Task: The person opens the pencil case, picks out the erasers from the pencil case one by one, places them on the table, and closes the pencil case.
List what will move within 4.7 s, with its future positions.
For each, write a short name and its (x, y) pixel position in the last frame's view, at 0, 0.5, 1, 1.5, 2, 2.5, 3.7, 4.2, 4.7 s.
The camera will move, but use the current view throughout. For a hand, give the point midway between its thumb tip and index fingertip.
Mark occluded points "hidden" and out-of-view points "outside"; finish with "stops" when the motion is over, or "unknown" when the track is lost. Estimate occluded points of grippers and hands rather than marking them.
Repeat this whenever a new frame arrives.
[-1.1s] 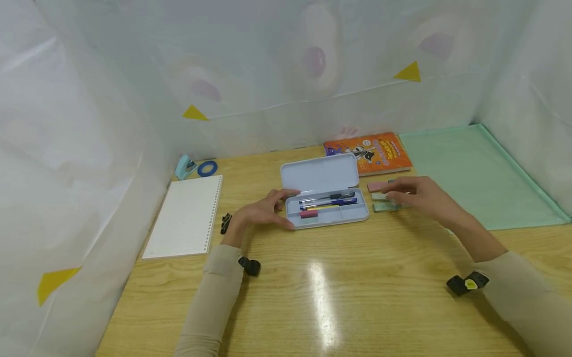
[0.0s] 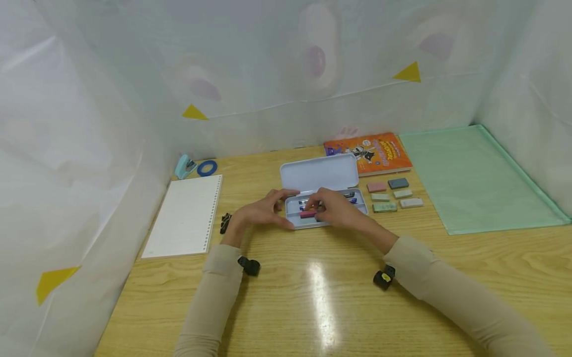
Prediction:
dark pink eraser: (308, 214) (313, 214) (326, 204) (358, 204) (383, 206) (387, 215) hidden (391, 217) (391, 217)
right hand: (314, 213) (319, 213) (330, 201) (362, 199) (388, 203) (391, 212) (356, 208) (312, 221) (310, 219)

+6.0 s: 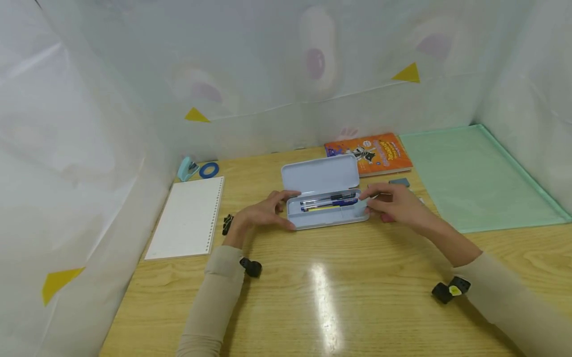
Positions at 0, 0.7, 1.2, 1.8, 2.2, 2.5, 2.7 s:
light blue eraser: (361, 205) (412, 209) (414, 210) (416, 211) (416, 211) hidden hidden
right hand: (366, 201) (419, 205) (425, 207) (432, 195) (391, 170) (363, 159) (354, 153)

